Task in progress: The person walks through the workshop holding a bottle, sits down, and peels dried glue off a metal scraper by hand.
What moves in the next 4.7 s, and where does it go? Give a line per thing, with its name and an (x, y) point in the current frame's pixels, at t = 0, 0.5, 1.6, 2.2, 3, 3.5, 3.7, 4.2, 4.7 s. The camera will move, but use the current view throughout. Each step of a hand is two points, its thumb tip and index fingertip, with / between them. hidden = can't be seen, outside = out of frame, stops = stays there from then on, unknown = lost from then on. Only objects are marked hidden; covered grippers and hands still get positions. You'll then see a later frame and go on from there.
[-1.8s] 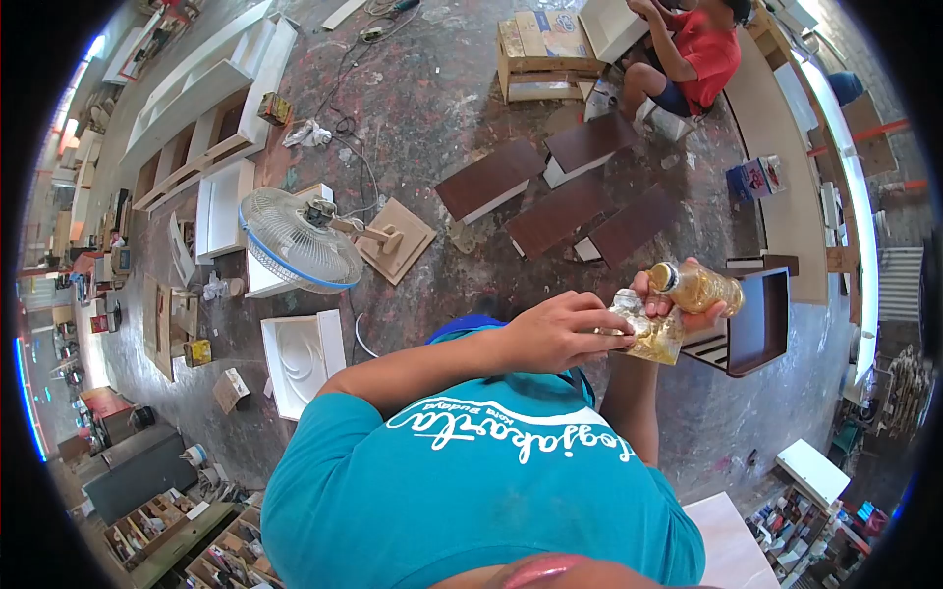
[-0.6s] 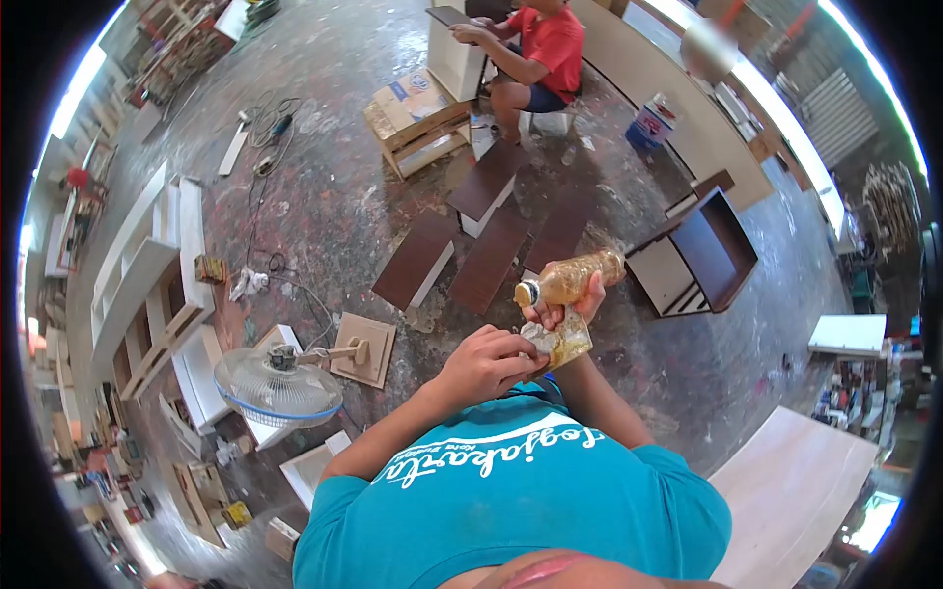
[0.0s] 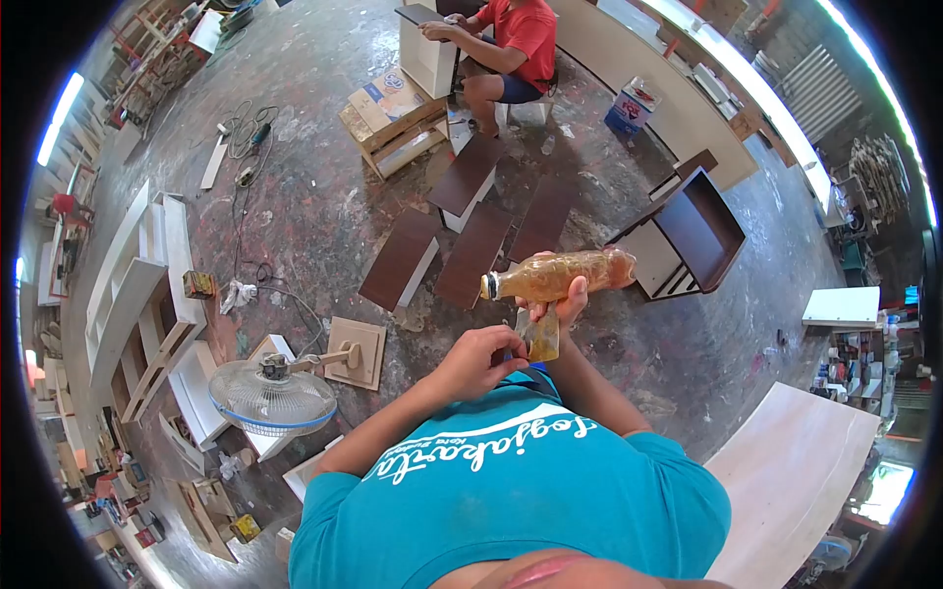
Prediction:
plastic bottle of amber glue: (560, 275) (572, 275) (585, 280) (526, 257) (372, 511) outside outside outside outside
metal scraper with yellow glue patches: (539, 334) (538, 328) (549, 342) (513, 335) (429, 535) outside outside outside outside
left hand: (521, 367)/(518, 357) (517, 355)/(521, 342) (516, 378)/(516, 366) (488, 396)/(480, 389) (485, 553)/(478, 559) outside outside outside outside
right hand: (593, 281)/(532, 263) (592, 292)/(554, 253) (622, 285)/(568, 257) (570, 243)/(497, 262) (358, 491)/(379, 522) outside outside outside outside

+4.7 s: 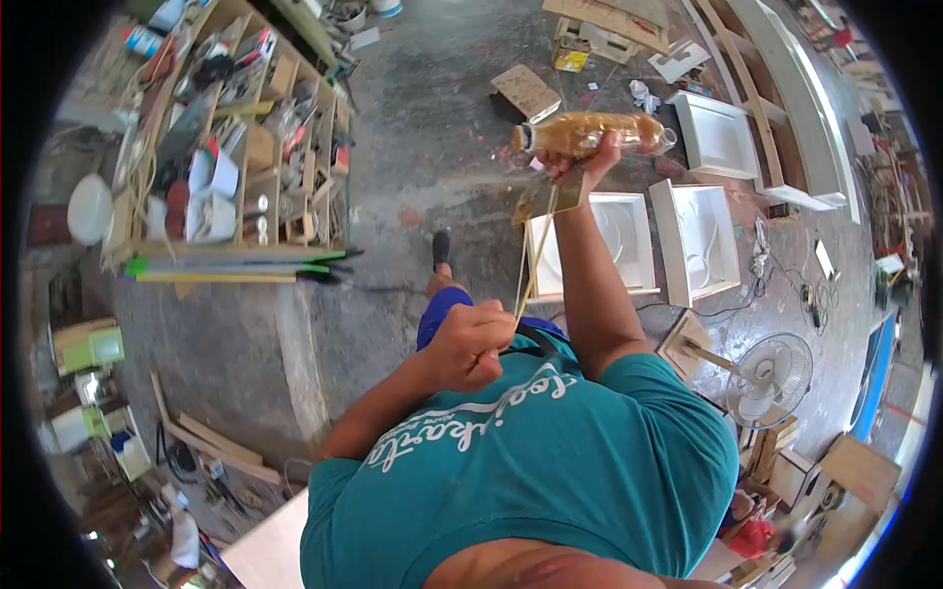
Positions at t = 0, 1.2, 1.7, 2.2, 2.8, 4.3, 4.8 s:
plastic bottle of amber glue: (594, 135) (662, 128) (681, 187) (718, 147) (615, 196) (664, 140) (657, 131)
metal scraper with yellow glue patches: (548, 196) (604, 142) (647, 153) (692, 119) (634, 158) (641, 147) (634, 140)
left hand: (491, 359)/(488, 350) (628, 36)/(616, 39) (672, 61)/(659, 53) (721, 18)/(716, 15) (735, 48)/(726, 42) (644, 109)/(647, 111) (636, 113)/(639, 112)
right hand: (623, 136)/(567, 128) (674, 134)/(659, 124) (687, 197)/(682, 182) (721, 145)/(716, 148) (606, 201)/(625, 196) (661, 151)/(658, 134) (657, 138)/(652, 127)

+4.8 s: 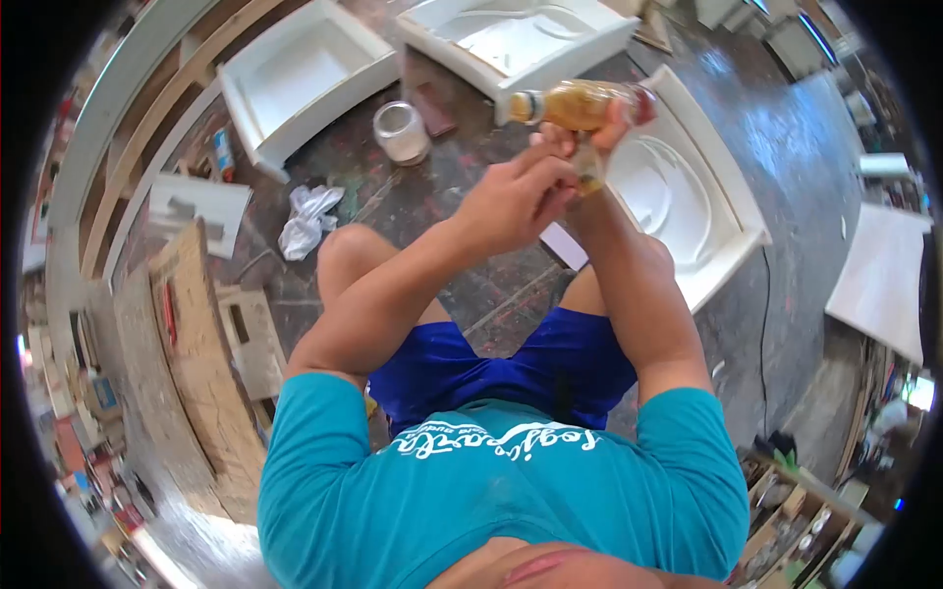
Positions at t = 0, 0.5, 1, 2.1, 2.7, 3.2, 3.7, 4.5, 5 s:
plastic bottle of amber glue: (578, 105) (590, 91) (648, 77) (486, 125) (482, 150) (423, 172) (400, 198) (411, 192) (411, 192)
metal scraper with yellow glue patches: (584, 169) (588, 152) (404, 126) (138, 311) stops
metal scraper coated in dried glue: hidden hidden hidden hidden (315, 194) (319, 206) (368, 269) (335, 214) (391, 172)
crumpled white rag: (308, 219) (308, 219) (308, 219) (318, 240) (334, 248) (343, 260) (358, 292) (354, 292) (358, 244)
left hand: (566, 190)/(570, 181) (556, 184)/(559, 178) (294, 194)/(263, 200) (308, 235)/(311, 240) (316, 233)/(314, 230) (300, 243)/(306, 234) (337, 242)/(309, 247) (328, 224)/(326, 222) (308, 206)/(304, 214)
right hand: (628, 101)/(564, 124) (640, 94)/(579, 112) (687, 104)/(618, 59) (488, 106)/(461, 118) (477, 146)/(468, 157) (446, 180)/(440, 193) (413, 206)/(411, 185) (429, 165)/(423, 147) (408, 164)/(410, 164)

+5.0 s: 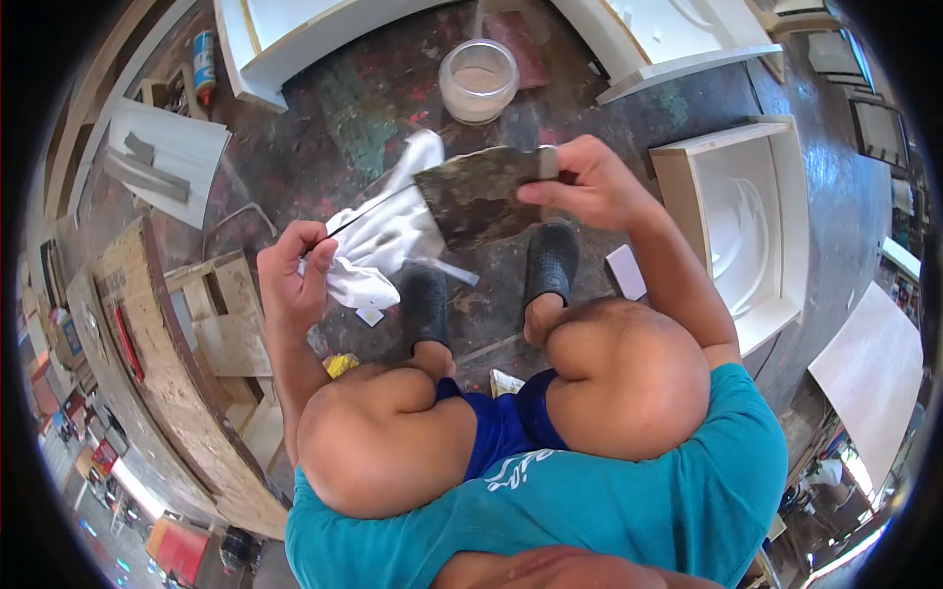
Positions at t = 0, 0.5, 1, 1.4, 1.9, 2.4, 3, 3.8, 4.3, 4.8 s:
metal scraper coated in dried glue: (486, 196) (569, 171) (533, 206) (510, 232) (508, 226) (511, 224) (438, 149) (214, 503) (233, 501) (233, 501)
crumpled white rag: (383, 228) (263, 219) (274, 227) stops
low paint-stained stool: (505, 383) (505, 383) (505, 383) (505, 383) (505, 383) (505, 383) (505, 383) (505, 383) (505, 383) (461, 339)
left hand: (328, 236)/(319, 239) (262, 233)/(232, 220) (395, 222)/(386, 194) (431, 257)/(440, 236) (414, 239)/(382, 190) (404, 225)/(367, 163) (441, 242)/(457, 226) (230, 520)/(245, 518) (394, 444)/(390, 444) (427, 278)/(395, 276)
right hand: (524, 197)/(522, 191) (614, 178)/(603, 156) (580, 208)/(562, 187) (554, 226)/(534, 208) (552, 222)/(530, 206) (553, 220)/(536, 206) (485, 179)/(447, 177) (558, 145)/(551, 104) (597, 302)/(594, 300) (530, 238)/(526, 231)

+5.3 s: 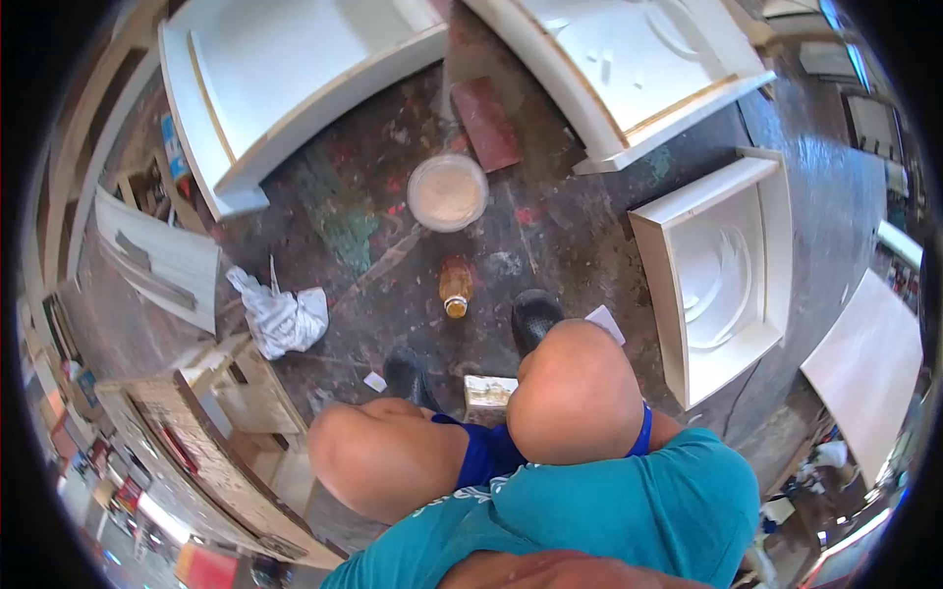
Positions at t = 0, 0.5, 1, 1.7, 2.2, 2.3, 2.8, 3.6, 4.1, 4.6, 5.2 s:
plastic bottle of amber glue: (455, 286) (455, 286) (455, 286) (455, 286) (455, 286) (455, 286) (455, 286) (326, 339) (338, 370) (341, 380) (341, 380)
metal scraper with yellow glue patches: (138, 436) (138, 436) (138, 436) (138, 436) (138, 436) (138, 436) (138, 436) (138, 436) (138, 436) (138, 436) (278, 429)
white drawer with coiled edging strips: (715, 277) (731, 299) (738, 308) (764, 324) stops
white drawer with glue-coated edges: (626, 66) (626, 66) (626, 66) (625, 57) (666, 132) (676, 151) (705, 193) (654, 200) (752, 278) stops
low paint-stained stool: (491, 392) (503, 391) (516, 391) stops
left hand: (427, 420)/(412, 409) (435, 404)/(429, 388) (434, 340)/(443, 325) (418, 374)/(416, 368) (444, 363)/(440, 356) (444, 363)/(438, 355) (431, 299)/(434, 260) (364, 336)/(332, 323) (355, 361)/(330, 364) (194, 499)/(187, 496) (133, 425)/(125, 426)
right hand: (588, 383)/(588, 384) (666, 254)/(686, 238) (679, 283)/(682, 267) (639, 130)/(665, 135) (733, 240)/(743, 213) (753, 253)/(771, 231) (637, 167)/(658, 145) (617, 249)/(633, 204) (603, 343)/(604, 271) outside (803, 505)/(832, 461)

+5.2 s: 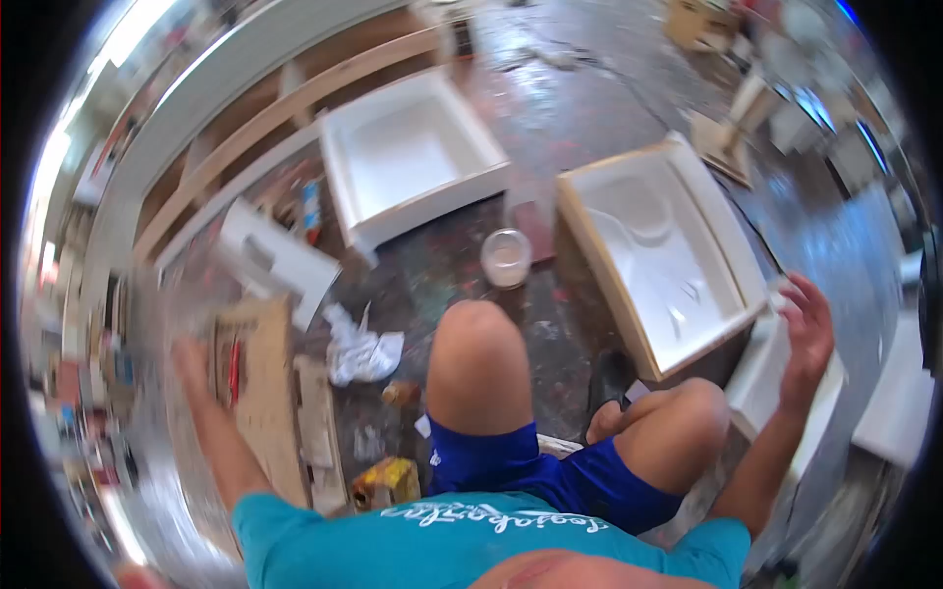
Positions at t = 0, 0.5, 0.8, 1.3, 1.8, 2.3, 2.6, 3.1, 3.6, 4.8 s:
metal scraper with yellow glue patches: (367, 309) (723, 212) (738, 242) (690, 267) (668, 311) (686, 325) (700, 321) (776, 292) (713, 308) (685, 321)
left hand: (197, 344)/(188, 341) (709, 265)/(748, 254) (700, 254)/(713, 234) (677, 258)/(685, 250) (667, 335)/(679, 314) (697, 372)/(666, 341) (707, 338)/(664, 335) (687, 299)/(650, 313) (679, 300)/(675, 286) (681, 342)/(692, 329)
right hand: (799, 314)/(800, 277) (758, 248)/(723, 228) (763, 253)/(735, 246) (715, 259)/(699, 263) (709, 295)/(699, 303) (728, 313)/(714, 322) (734, 309)/(718, 318) (776, 291)/(764, 296) (737, 302)/(726, 300) (726, 311)/(714, 315)

